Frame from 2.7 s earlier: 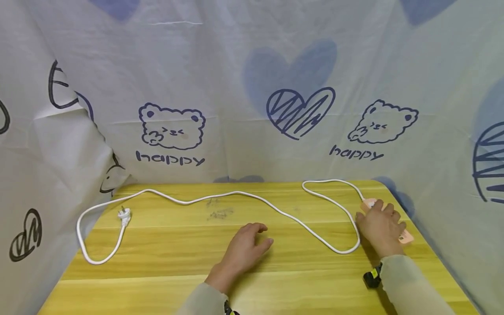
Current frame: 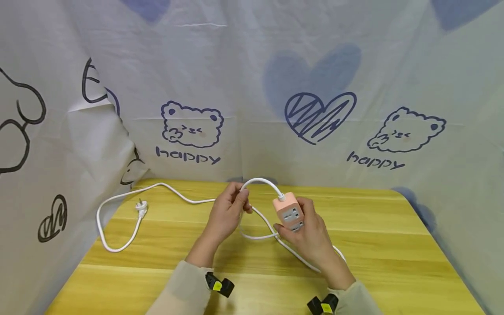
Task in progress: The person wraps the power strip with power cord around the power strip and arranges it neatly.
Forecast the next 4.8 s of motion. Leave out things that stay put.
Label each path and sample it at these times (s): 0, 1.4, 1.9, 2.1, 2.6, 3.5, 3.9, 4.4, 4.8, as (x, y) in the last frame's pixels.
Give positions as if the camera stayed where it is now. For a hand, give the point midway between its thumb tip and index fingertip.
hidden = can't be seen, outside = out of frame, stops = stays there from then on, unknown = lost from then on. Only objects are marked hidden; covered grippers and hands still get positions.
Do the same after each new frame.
pink power strip with white cord: (294, 222) (292, 216) (269, 251) (283, 222) (299, 205) (280, 257) (296, 218) (307, 211) (314, 207)
left hand: (248, 191) (215, 166) (261, 197) (269, 213) (265, 219) (274, 223) (273, 217) (266, 213) (255, 219)
right hand: (281, 211) (283, 218) (263, 250) (276, 223) (295, 207) (275, 256) (287, 219) (296, 198) (304, 196)

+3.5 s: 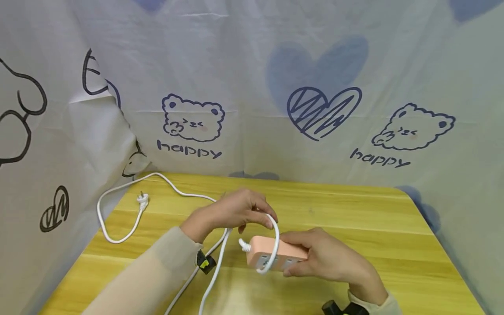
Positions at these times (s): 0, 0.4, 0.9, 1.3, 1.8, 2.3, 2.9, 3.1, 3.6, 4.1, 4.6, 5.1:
pink power strip with white cord: (277, 255) (294, 217) (306, 210) (314, 206) (323, 199) (316, 200) (284, 219) (274, 225) (261, 259) (268, 257) (282, 220) (303, 203)
left hand: (273, 220) (273, 214) (266, 210) (254, 215) (239, 215) (239, 213) (269, 210) (271, 203) (265, 207) (269, 213) (261, 223) (266, 218)
right hand: (273, 253) (286, 216) (296, 196) (304, 194) (316, 189) (309, 190) (282, 213) (275, 221) (261, 256) (265, 252) (280, 215) (297, 203)

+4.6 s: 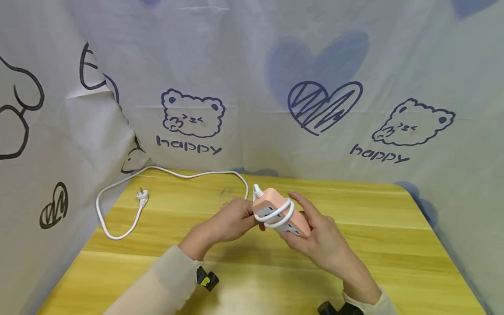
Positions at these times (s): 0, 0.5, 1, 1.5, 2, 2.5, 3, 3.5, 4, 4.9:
pink power strip with white cord: (283, 215) (304, 198) (310, 199) (313, 193) (337, 183) (332, 183) (291, 212) (267, 242) (269, 251) (284, 212)
left hand: (262, 219) (267, 214) (251, 210) (241, 210) (234, 213) (244, 220) (271, 207) (265, 180) (256, 180) (258, 212)
right hand: (281, 211) (298, 199) (301, 194) (305, 193) (325, 184) (326, 191) (294, 217) (278, 245) (273, 249) (285, 216)

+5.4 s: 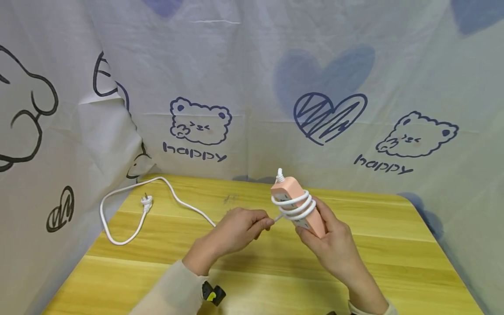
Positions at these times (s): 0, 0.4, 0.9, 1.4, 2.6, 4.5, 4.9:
pink power strip with white cord: (299, 208) (313, 200) (317, 198) (317, 196) (298, 204) (268, 235) (274, 226)
left hand: (268, 223) (267, 223) (257, 230) (238, 227) (242, 234) (264, 220) unknown
right hand: (298, 209) (310, 202) (314, 202) (313, 203) (301, 214) (273, 240) (278, 233)

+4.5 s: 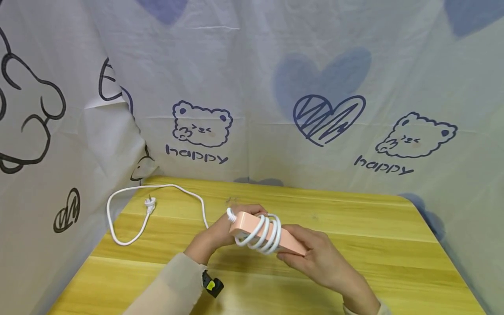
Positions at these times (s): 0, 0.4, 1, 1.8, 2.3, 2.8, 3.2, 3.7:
pink power strip with white cord: (269, 234) (274, 225) (284, 208) (294, 201) (309, 194) (318, 191) (327, 189) (299, 207)
right hand: (273, 239) (278, 232) (285, 219) (294, 212) (308, 206) (316, 203) (322, 202) (301, 219)

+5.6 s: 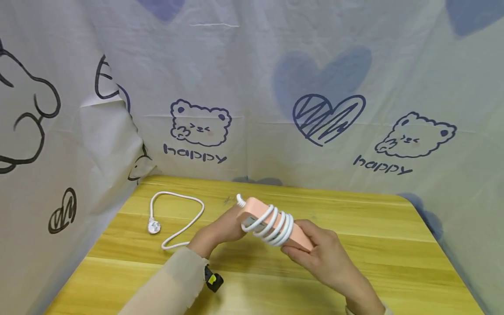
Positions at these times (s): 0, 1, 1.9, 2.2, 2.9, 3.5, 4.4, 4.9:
pink power strip with white cord: (276, 226) (304, 197) (320, 193) (313, 196) (285, 221) (267, 250) (270, 224) (283, 206)
left hand: (259, 218) (268, 232) (238, 235) (239, 228) (274, 209) (283, 204) (265, 221) (268, 221)
right hand: (280, 234) (303, 209) (317, 204) (312, 209) (288, 226) (279, 254) (276, 231) (288, 212)

